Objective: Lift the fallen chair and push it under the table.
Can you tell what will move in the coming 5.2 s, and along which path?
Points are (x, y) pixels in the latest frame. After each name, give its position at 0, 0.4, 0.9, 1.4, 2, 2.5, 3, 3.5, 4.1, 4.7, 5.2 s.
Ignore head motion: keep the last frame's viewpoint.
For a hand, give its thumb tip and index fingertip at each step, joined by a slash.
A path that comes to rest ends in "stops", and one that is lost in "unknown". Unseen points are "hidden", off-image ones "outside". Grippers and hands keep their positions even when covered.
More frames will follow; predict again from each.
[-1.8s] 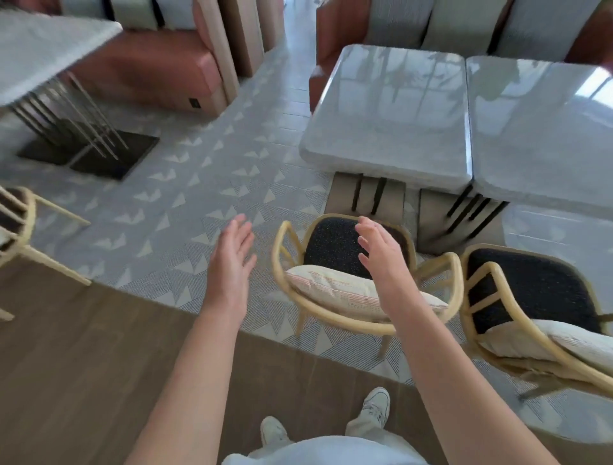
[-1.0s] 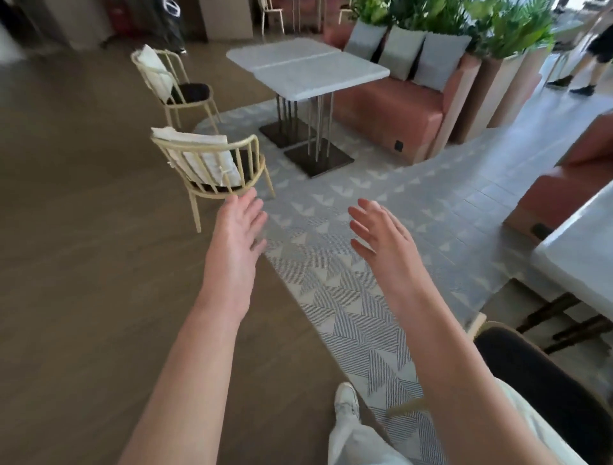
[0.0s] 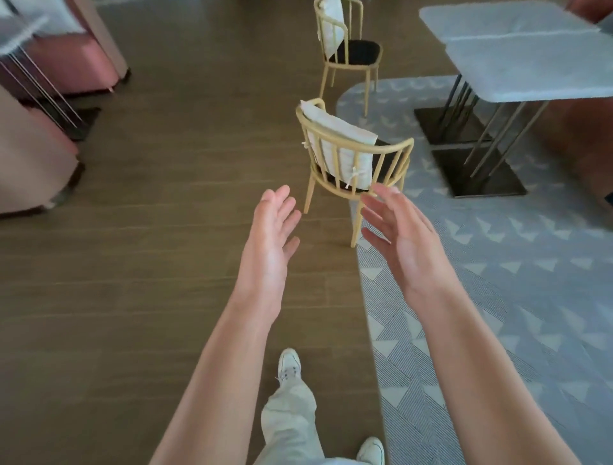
left hand: (267, 193)/(285, 184) (211, 88)/(235, 90) (218, 36)/(238, 43) outside outside/(250, 2) (285, 11)/(297, 24) (305, 80)/(307, 85) (302, 99)/(296, 106) (301, 107)/(304, 112) (307, 85)/(309, 88) (302, 85)/(304, 87)
right hand: (381, 187)/(367, 182) (301, 85)/(293, 87) (289, 31)/(286, 38) outside outside (314, 10)/(317, 20) (340, 92)/(340, 100) (337, 133)/(337, 143) (330, 128)/(334, 133) (323, 103)/(326, 113) (318, 106)/(320, 111)

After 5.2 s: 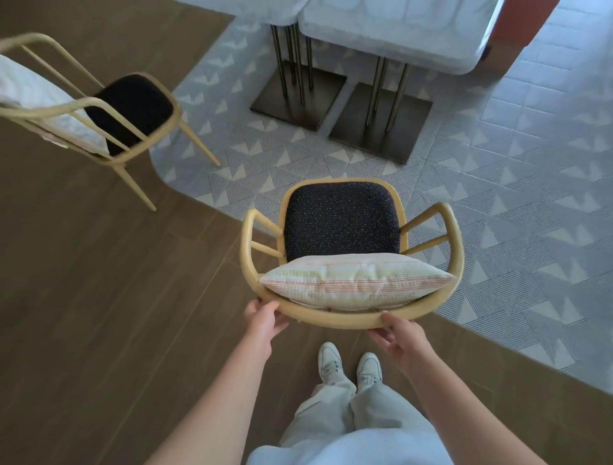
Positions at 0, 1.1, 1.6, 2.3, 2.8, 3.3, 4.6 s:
wooden armchair with black seat and striped cushion: (347, 252) (324, 224) (304, 202) (303, 201) (319, 166) (340, 141) (301, 55)
left hand: (277, 302)/(271, 295) (257, 249)/(252, 245) (241, 225)/(237, 222) (244, 228)/(240, 229) (264, 191)/(261, 190) (280, 159)/(276, 160) outside
right hand: (378, 315)/(381, 314) (357, 273)/(365, 273) (328, 246)/(339, 245) (341, 243)/(346, 247) (360, 202)/(365, 204) (368, 183)/(370, 186) outside

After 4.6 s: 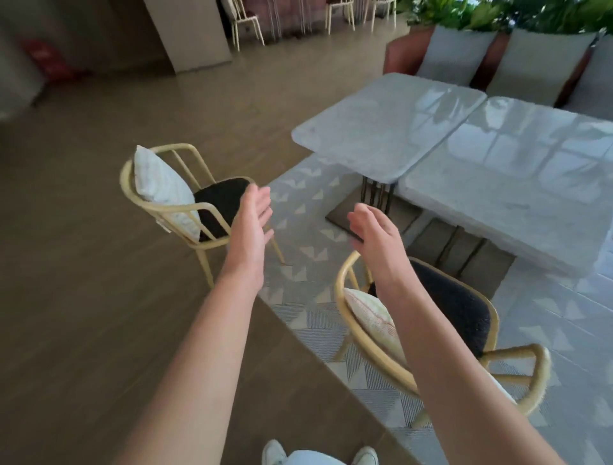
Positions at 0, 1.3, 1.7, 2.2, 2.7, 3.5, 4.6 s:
left hand: (251, 187)/(269, 186) outside outside outside outside (29, 89)/(50, 95) (118, 132)/(126, 138)
right hand: (357, 204)/(349, 201) outside outside outside outside (82, 88)/(84, 95) (139, 140)/(137, 142)

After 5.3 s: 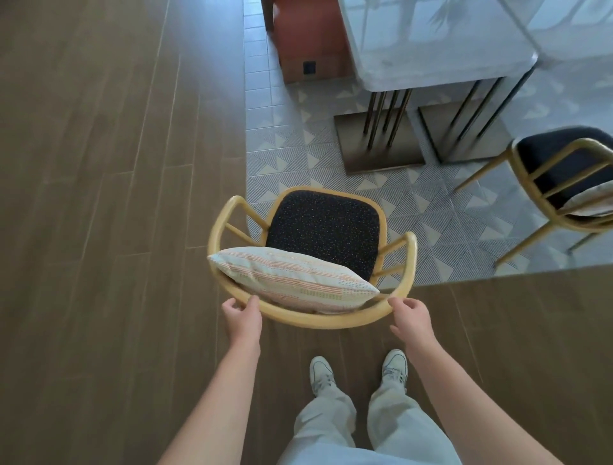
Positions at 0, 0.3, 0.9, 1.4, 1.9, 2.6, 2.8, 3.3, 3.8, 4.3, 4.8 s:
wooden armchair with black seat and striped cushion: (314, 257) (315, 256) (322, 256) (346, 232) (376, 236) (378, 233) (378, 232) (398, 229) (437, 200) (453, 194) (456, 192)
left hand: (253, 296)/(240, 297) (256, 303)/(252, 306) (273, 295)/(259, 294) (330, 266)/(319, 268) (402, 278)/(388, 284) (377, 277)/(365, 283) (380, 278)/(368, 281) (425, 275)/(411, 280) (469, 229)/(455, 235) (480, 219)/(467, 225) (497, 216)/(486, 228)
right hand: (391, 297)/(398, 299) (376, 307)/(376, 308) (383, 300)/(389, 297) (435, 244)/(446, 243) (491, 231)/(494, 227) (478, 250)/(475, 244) (479, 245)/(479, 243) (510, 211)/(508, 217) (558, 178)/(555, 185) (573, 178)/(568, 185) (579, 174)/(573, 185)

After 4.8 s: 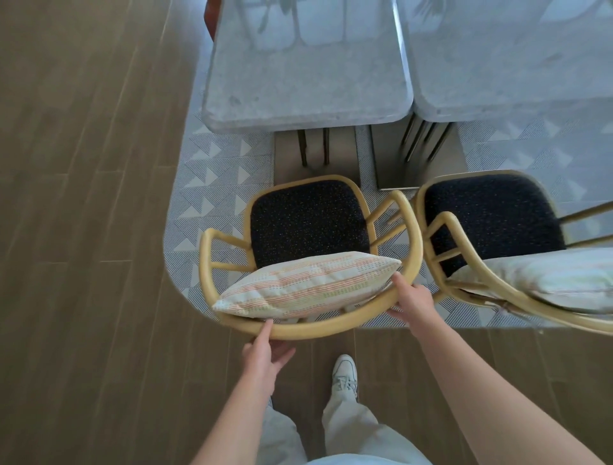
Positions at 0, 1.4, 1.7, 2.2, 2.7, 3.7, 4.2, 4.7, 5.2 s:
left hand: (275, 321)/(272, 329) (254, 328)/(254, 331) (263, 331)/(261, 332) (248, 328)/(249, 329) (172, 277)/(209, 253) (113, 139)/(194, 128) (233, 151)/(311, 152) (183, 286)/(279, 257) outside
right hand: (394, 274)/(393, 284) (380, 310)/(382, 308) (387, 307)/(388, 306) (386, 307)/(407, 302) (368, 233)/(365, 217) (366, 167)/(363, 156) (489, 302)/(469, 255) outside/(431, 391) outside

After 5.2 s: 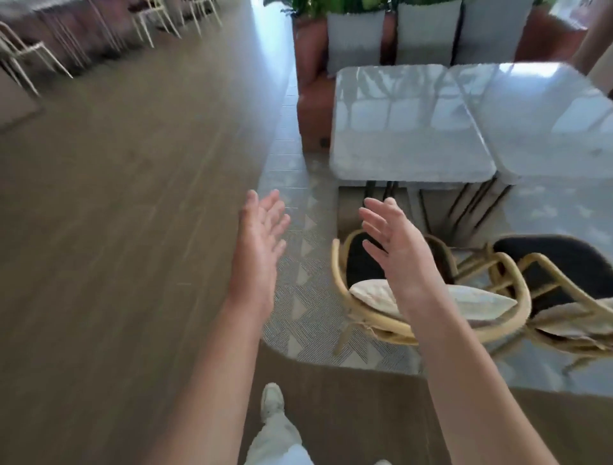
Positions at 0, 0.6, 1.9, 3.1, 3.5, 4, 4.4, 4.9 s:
left hand: (252, 191)/(282, 186) outside/(20, 138) outside/(21, 15) outside outside outside outside outside
right hand: (381, 203)/(361, 200) (109, 130)/(98, 132) (66, 12)/(60, 17) outside outside outside outside outside

